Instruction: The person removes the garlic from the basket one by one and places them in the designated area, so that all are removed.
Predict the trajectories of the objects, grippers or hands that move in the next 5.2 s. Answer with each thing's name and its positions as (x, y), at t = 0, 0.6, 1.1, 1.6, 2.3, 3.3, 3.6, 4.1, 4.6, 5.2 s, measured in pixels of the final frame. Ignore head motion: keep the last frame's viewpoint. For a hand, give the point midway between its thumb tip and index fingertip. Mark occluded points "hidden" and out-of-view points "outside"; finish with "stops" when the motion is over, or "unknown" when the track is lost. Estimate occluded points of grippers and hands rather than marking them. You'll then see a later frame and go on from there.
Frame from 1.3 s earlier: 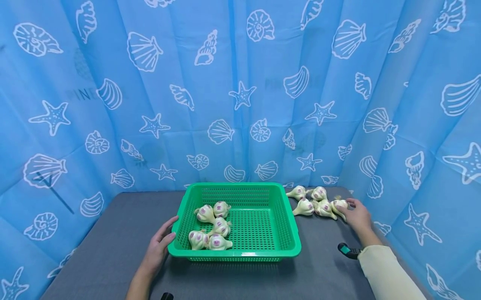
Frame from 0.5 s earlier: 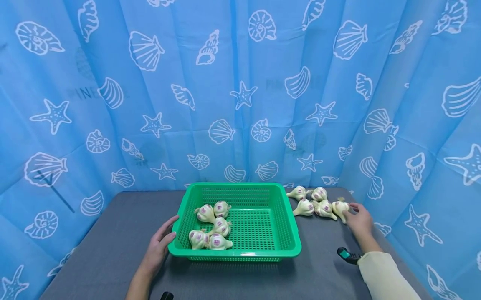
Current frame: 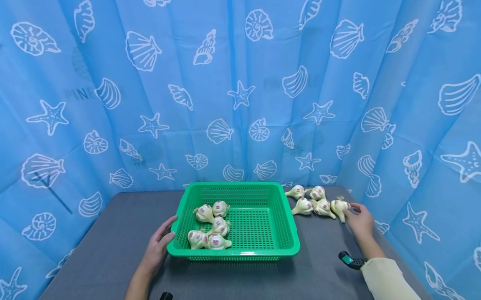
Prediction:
right hand: (354, 207) (339, 196) (321, 188) (299, 181) (272, 181) (240, 194) (232, 199) (224, 203) (223, 210) (230, 214)

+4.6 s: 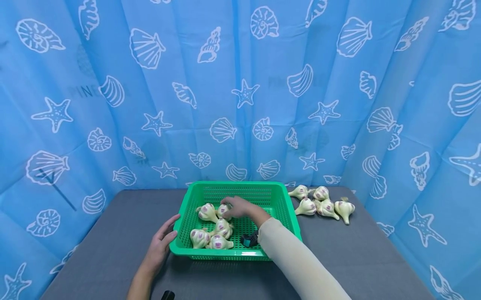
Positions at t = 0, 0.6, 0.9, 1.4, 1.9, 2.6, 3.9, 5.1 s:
white garlic bulb: (225, 212) (231, 214) (238, 215) (241, 213) (244, 213) (250, 203) (285, 181) (306, 201)
right hand: (226, 210) (233, 214) (239, 214) (245, 213) (246, 212) (253, 203) (290, 180) (312, 199)

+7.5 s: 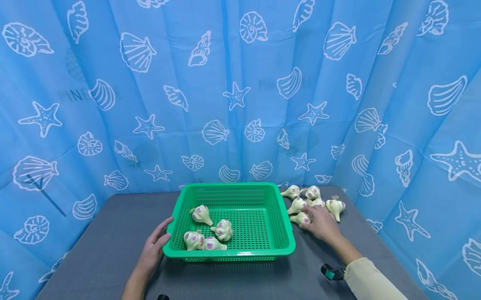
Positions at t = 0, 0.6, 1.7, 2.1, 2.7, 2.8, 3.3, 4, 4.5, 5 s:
right hand: (306, 218) (306, 216) (305, 190) (299, 176) (284, 172) (280, 172) (263, 180) (244, 195) (232, 207) (227, 218)

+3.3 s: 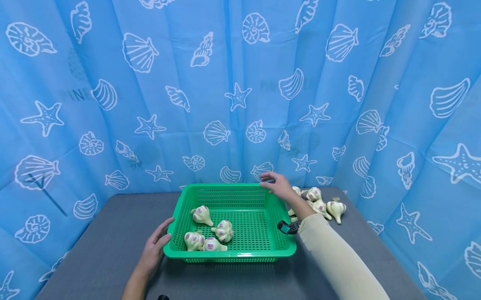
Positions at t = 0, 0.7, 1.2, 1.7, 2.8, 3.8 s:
right hand: (264, 180) (245, 196) (233, 208) (228, 219) (224, 230) (231, 232)

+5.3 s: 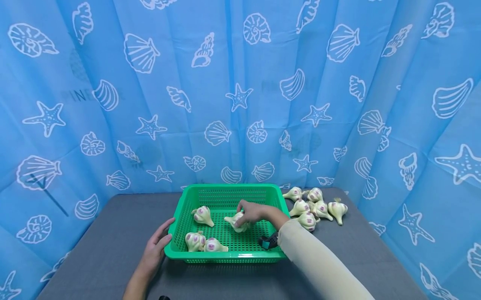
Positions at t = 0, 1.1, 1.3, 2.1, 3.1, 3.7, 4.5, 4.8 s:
white garlic bulb: (240, 222) (245, 198) (247, 196) (267, 198) (309, 201) (328, 211) (332, 226) (331, 227)
right hand: (242, 220) (249, 197) (251, 194) (271, 195) (315, 199) (333, 209) (337, 222) (337, 223)

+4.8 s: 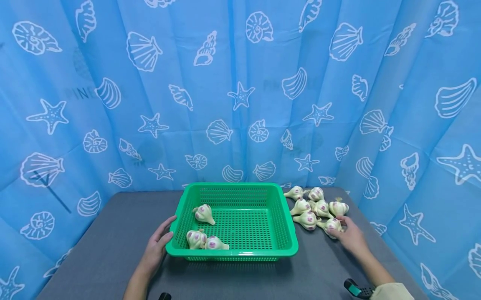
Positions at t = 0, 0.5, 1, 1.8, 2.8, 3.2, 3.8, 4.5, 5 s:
right hand: (338, 223) (337, 222) (338, 221) (336, 221) (332, 204) (327, 198) (317, 184) (300, 172) (285, 165)

